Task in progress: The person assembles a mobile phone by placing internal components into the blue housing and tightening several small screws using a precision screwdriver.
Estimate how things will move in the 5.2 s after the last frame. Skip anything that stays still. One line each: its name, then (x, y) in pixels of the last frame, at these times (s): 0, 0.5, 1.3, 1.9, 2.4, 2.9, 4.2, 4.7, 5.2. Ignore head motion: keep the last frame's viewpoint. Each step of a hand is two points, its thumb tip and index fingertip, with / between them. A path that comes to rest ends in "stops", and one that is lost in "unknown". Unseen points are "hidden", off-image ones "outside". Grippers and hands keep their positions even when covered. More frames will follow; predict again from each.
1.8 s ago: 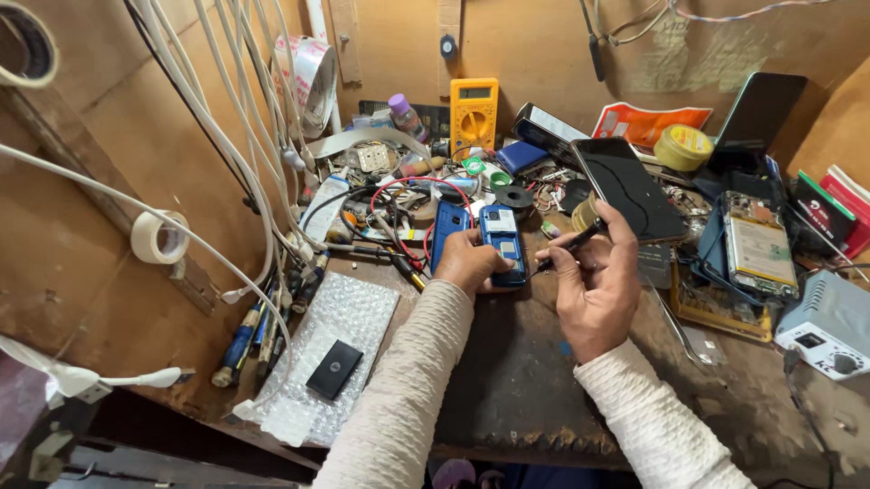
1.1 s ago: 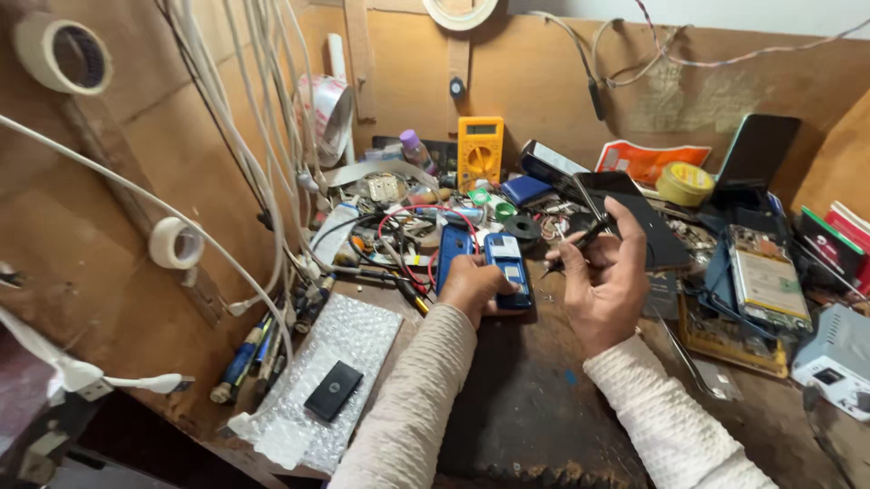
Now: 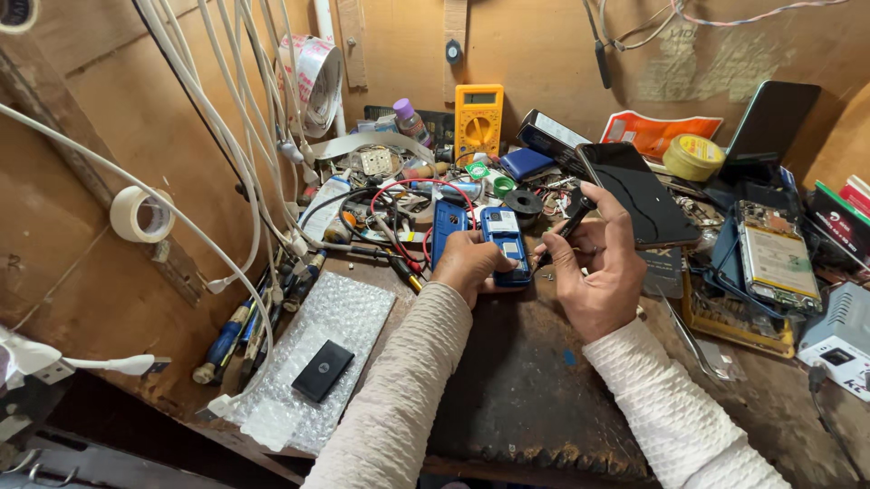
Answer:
black precision screwdriver: (564, 234) (559, 233) (563, 235) (553, 234) (547, 235) (548, 235) (549, 245) stops
right hand: (546, 234)/(584, 188) (541, 238)/(573, 185) (543, 236)/(579, 187) (529, 245)/(564, 187) (532, 251)/(553, 190) (531, 248)/(551, 192) (547, 245)/(553, 197) (524, 254)/(553, 201) (545, 232)/(549, 188)

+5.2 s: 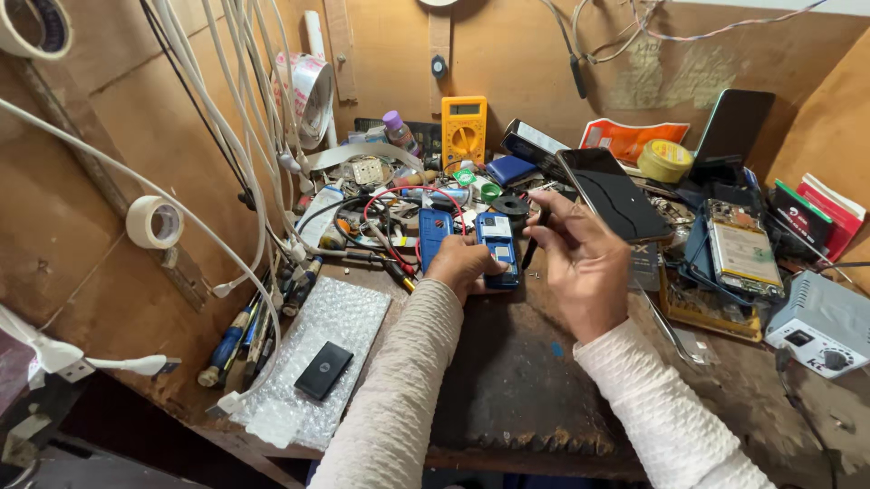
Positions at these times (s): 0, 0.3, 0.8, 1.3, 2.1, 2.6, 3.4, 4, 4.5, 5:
blue keypad phone body: (496, 250) (500, 251) (500, 252) (500, 253) (499, 252) (498, 252) (497, 251) (496, 249) (496, 245) (501, 233)
black precision screwdriver: (533, 240) (544, 239) (544, 236) (542, 239) (555, 271) (538, 279) (555, 262) (553, 251) hidden hidden
left hand: (501, 265)/(506, 245) (502, 264)/(508, 247) (500, 266)/(507, 247) (502, 267)/(508, 247) (503, 267)/(505, 252) (502, 267)/(503, 252) (502, 266)/(502, 250) (502, 255)/(503, 248) (482, 238)/(502, 235) (513, 248)/(481, 213)
right hand: (533, 228)/(534, 187) (532, 233)/(545, 191) (541, 243)/(551, 197) (538, 236)/(546, 193) (533, 275)/(544, 266) (524, 283)/(532, 273) (540, 263)/(550, 264) (560, 270)/(564, 256) (521, 277)/(528, 260) (516, 281)/(525, 258)

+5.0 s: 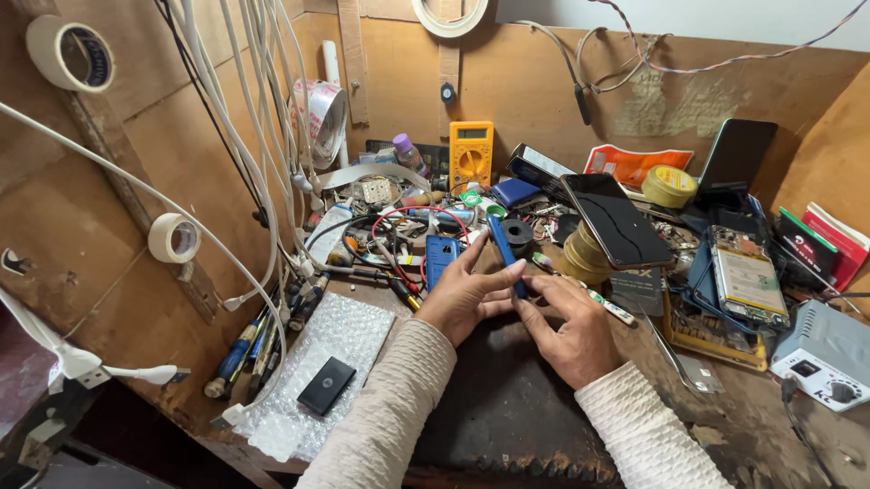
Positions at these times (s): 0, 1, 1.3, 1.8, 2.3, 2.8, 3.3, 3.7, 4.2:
left hand: (517, 269)/(486, 234) (513, 261)/(486, 230) (514, 263)/(485, 229) (504, 255)/(485, 226) (500, 251)/(484, 227) (500, 270)/(476, 229) (509, 279)/(481, 227) stops
right hand: (519, 302)/(528, 280) (530, 299)/(528, 274) (529, 301)/(530, 280) (521, 295)/(521, 280) (513, 266)/(522, 268) (511, 264)/(514, 258) (500, 249)/(511, 259) (497, 245)/(480, 224) (500, 239)/(487, 225)

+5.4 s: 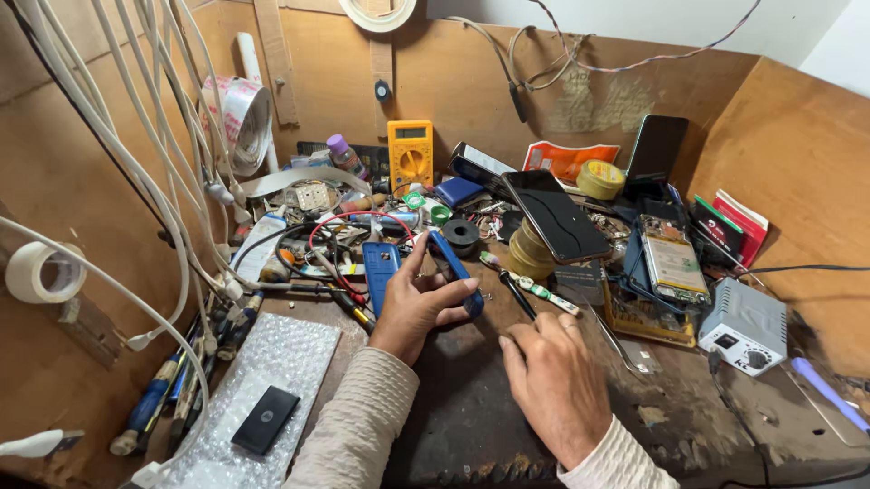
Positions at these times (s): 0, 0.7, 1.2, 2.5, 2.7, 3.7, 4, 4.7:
left hand: (469, 286)/(428, 234) (462, 290)/(422, 236) (459, 290)/(424, 239) (461, 274)/(435, 233) (462, 272)/(435, 233) (460, 267)/(440, 235) (454, 260)/(444, 233) (466, 289)/(443, 239)
right hand: (504, 343)/(513, 339) (470, 327)/(481, 316) (468, 322)/(478, 302) (475, 285)/(472, 272) (486, 295)/(483, 280) (489, 311)/(487, 294) (481, 290)/(478, 290) (459, 267)/(441, 244)

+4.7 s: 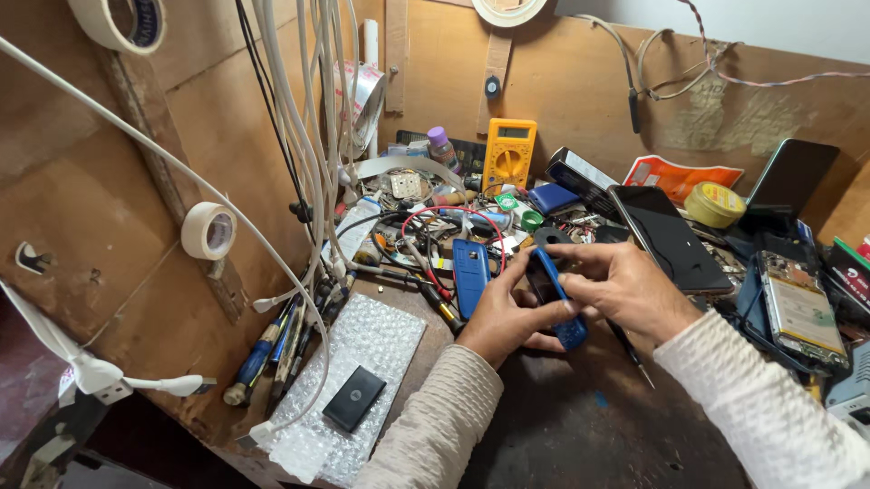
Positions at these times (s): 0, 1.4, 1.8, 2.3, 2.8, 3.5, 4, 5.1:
left hand: (570, 307)/(544, 249) (548, 279)/(532, 250) (549, 269)/(541, 264) (550, 269)/(547, 270) (551, 274)/(546, 264) (566, 290)/(535, 248) (557, 280)/(533, 245) (566, 319)/(541, 247)
right hand: (563, 282)/(544, 254) (603, 321)/(598, 294) (580, 322)/(581, 286) (579, 315)/(578, 287) (579, 311)/(579, 288) (593, 339)/(583, 304) (583, 336)/(574, 306) (564, 286)/(559, 279)

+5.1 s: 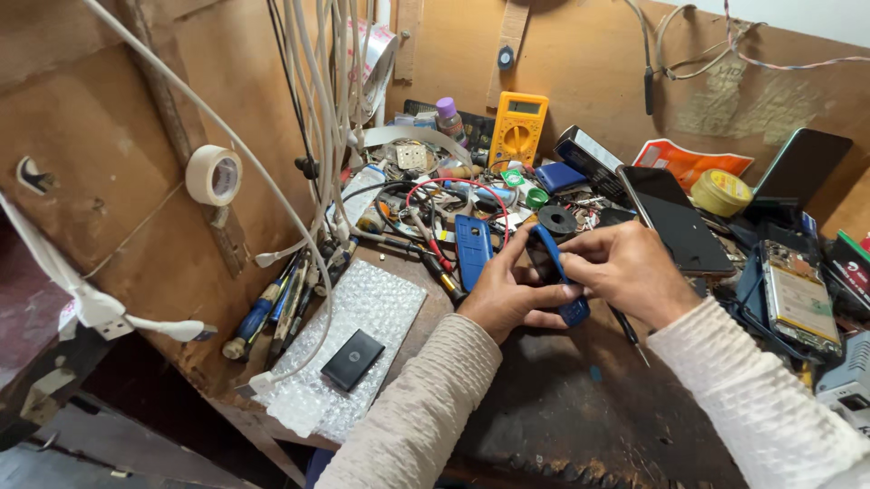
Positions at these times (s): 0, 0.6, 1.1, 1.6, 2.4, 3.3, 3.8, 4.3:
left hand: (567, 291)/(544, 222) (563, 287)/(536, 219) (563, 270)/(538, 221) (561, 270)/(534, 217) (567, 267)/(539, 221) (569, 266)/(540, 216) (551, 254)/(541, 219) (553, 287)/(539, 219)
right hand: (566, 260)/(561, 254) (564, 265)/(567, 264) (574, 284)/(573, 269) (567, 309)/(569, 269) (566, 304)/(575, 268) (586, 310)/(581, 284) (579, 299)/(576, 291) (568, 278)/(569, 294)

